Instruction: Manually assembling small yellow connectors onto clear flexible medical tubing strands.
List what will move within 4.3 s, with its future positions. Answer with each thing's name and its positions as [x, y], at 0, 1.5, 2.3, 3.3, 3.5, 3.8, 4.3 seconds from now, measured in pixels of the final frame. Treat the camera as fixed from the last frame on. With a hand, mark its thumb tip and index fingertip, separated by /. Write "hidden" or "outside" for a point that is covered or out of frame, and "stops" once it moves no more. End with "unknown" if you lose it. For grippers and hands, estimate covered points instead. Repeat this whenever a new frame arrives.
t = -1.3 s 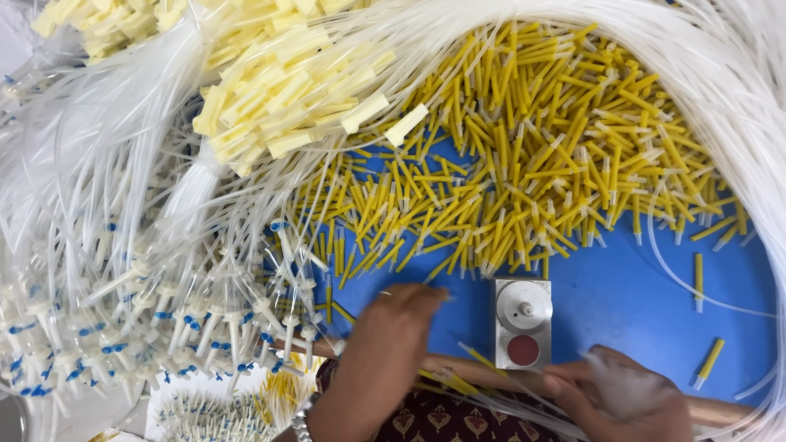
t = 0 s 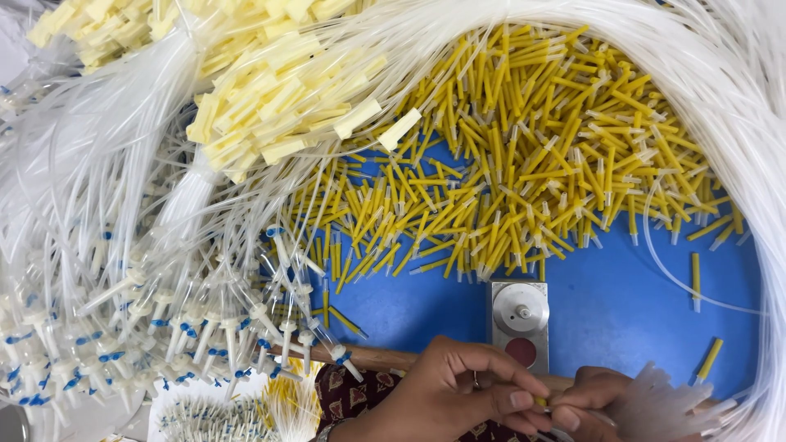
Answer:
bundle of clear tubing: [663, 408] [643, 393] [556, 410] [620, 406] [631, 407] [658, 399] [685, 400]
yellow connector: hidden [433, 276] [471, 326] [536, 387] hidden hidden hidden
left hand: [525, 395]/[543, 389] [424, 282]/[419, 277] [447, 345]/[459, 326] [521, 385]/[533, 378] [523, 383]/[535, 374] [490, 362]/[503, 350] [551, 435]/[555, 417]
right hand: [561, 409]/[555, 401] [570, 387]/[586, 375] [544, 403]/[533, 361] [550, 391]/[563, 380] [546, 390]/[538, 370] [576, 376]/[565, 366] [639, 395]/[616, 394]

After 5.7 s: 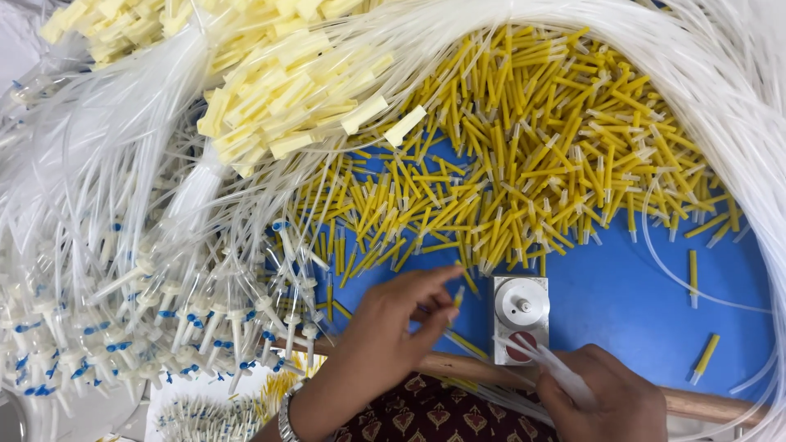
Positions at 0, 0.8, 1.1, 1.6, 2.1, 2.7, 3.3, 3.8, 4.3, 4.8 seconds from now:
bundle of clear tubing: [571, 383] [643, 405] [640, 402] [640, 399] [706, 388] [688, 412] [647, 398] [633, 392] [663, 417] [658, 405]
yellow connector: [458, 298] [537, 393] [534, 395] [542, 389] hidden hidden hidden hidden hidden hidden
yellow connector: hidden hidden hidden hidden hidden hidden [435, 308] [461, 343] [538, 404] [544, 411]
left hand: [453, 310]/[455, 287] [519, 387]/[538, 387] [521, 389]/[536, 386] [526, 384]/[537, 376] [408, 342]/[420, 327] [582, 425]/[591, 409] [425, 316]/[449, 295] [467, 349]/[473, 331] [519, 399]/[537, 395] [523, 405]/[542, 400]
right hand: [546, 371]/[548, 357] [554, 403]/[550, 391] [546, 398]/[553, 393] [551, 392]/[555, 383] [639, 379]/[611, 374] [644, 416]/[602, 421] [565, 379]/[567, 367] [556, 376]/[569, 372] [555, 407]/[561, 407] [570, 414]/[579, 408]

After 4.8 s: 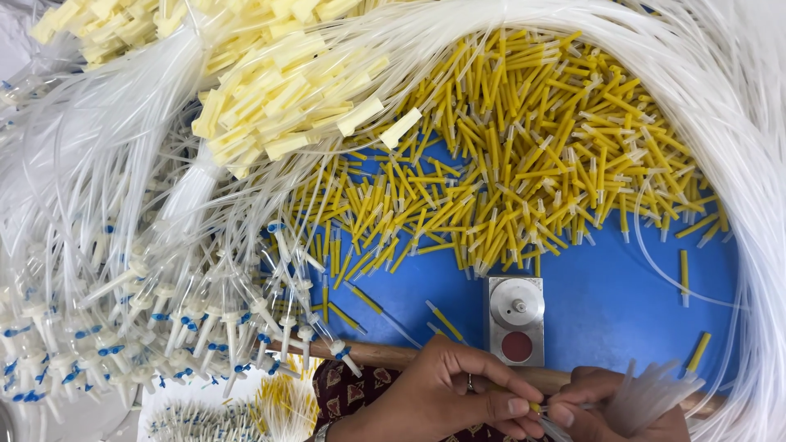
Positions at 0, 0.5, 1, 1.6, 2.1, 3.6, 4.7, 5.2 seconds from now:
bundle of clear tubing: [645, 400] [636, 399] [660, 382] [600, 359] [582, 373] [545, 385] [573, 368] [555, 354]
left hand: [515, 402]/[534, 397] [532, 393]/[540, 377] [437, 354]/[445, 339] [591, 420]/[593, 347] [595, 425]/[608, 393] [571, 337]/[597, 341] [559, 411]/[557, 381] [546, 401]/[555, 380]
right hand: [560, 411]/[570, 405] [550, 391]/[546, 381] [592, 367]/[579, 361] [703, 406]/[778, 251] [566, 357]/[614, 276] [525, 409]/[516, 342] [538, 378]/[515, 324] [538, 371]/[514, 334]

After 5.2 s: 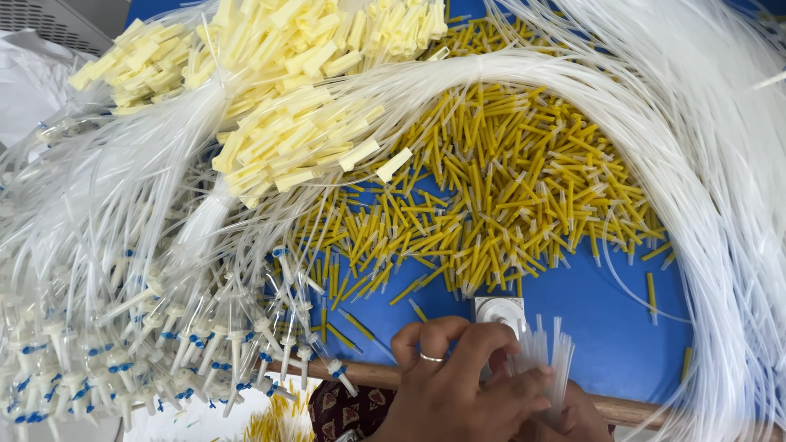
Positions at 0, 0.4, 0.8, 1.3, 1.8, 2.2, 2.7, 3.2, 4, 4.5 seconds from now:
left hand: [533, 404]/[538, 382] [520, 393]/[515, 380] [512, 375]/[505, 357] [522, 389]/[519, 366] [508, 378]/[503, 363] [510, 373]/[503, 361] [520, 380]/[510, 347] [525, 391]/[520, 371] [526, 393]/[523, 385] [524, 373]/[530, 335]
right hand: [530, 390]/[507, 356] [516, 410]/[501, 369] [514, 417]/[496, 385] [523, 398]/[496, 350] [507, 400]/[485, 362] [505, 391]/[488, 360] [510, 398]/[493, 365] [529, 378]/[511, 330] [543, 382]/[495, 341] [510, 408]/[493, 359]

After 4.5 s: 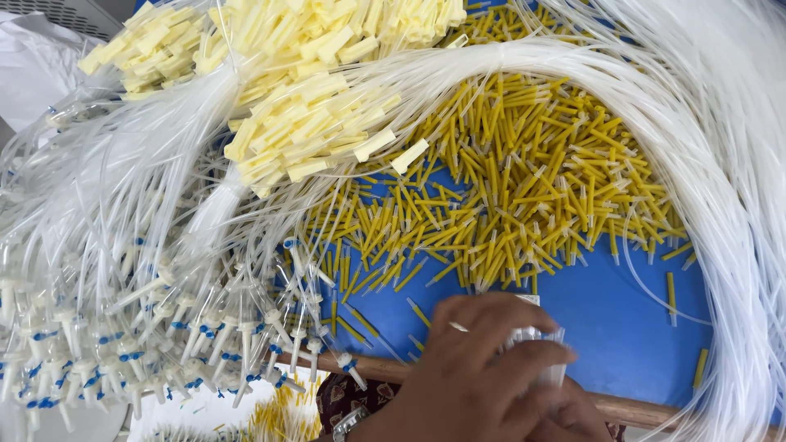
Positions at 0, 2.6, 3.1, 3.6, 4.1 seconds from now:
bundle of clear tubing: [543, 362] [593, 372] [600, 364] [587, 379] [612, 381]
yellow connector: hidden hidden hidden [441, 275] [467, 305]
left hand: [541, 377]/[549, 338] [409, 417]/[422, 385] [421, 252]/[415, 231] [423, 288]/[430, 271] [444, 317]/[454, 300]
right hand: [519, 408]/[502, 357] [548, 373]/[550, 356] [549, 372]/[559, 360] [549, 382]/[556, 372] [554, 381]/[563, 369]

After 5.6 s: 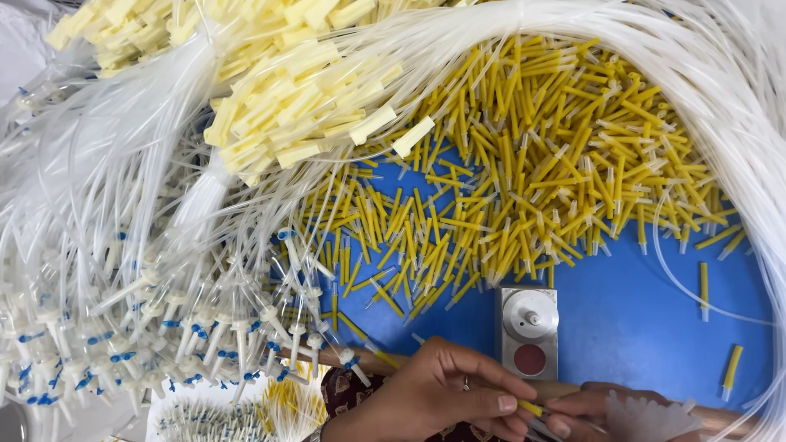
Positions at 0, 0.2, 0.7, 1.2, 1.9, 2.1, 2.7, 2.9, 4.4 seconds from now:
bundle of clear tubing: [648, 420] [668, 424] [614, 420] [673, 418] [562, 395] [653, 417] [616, 414] [645, 424] [658, 435]
yellow connector: hidden hidden hidden hidden [515, 355] [530, 383] [545, 390] hidden hidden
left hand: [507, 399]/[519, 393] [514, 412]/[526, 404] [529, 408]/[539, 400] [496, 392]/[500, 384] [496, 362]/[503, 342] [517, 384]/[524, 371] [532, 388]/[544, 384] [534, 393]/[546, 382] [536, 411]/[550, 402]
right hand: [558, 420]/[560, 406] [562, 427]/[562, 416] [550, 415]/[542, 406] [572, 389]/[568, 381] [564, 389]/[567, 373] [566, 404]/[553, 381] [558, 401]/[564, 384] [555, 398]/[550, 379] [551, 415]/[546, 400]

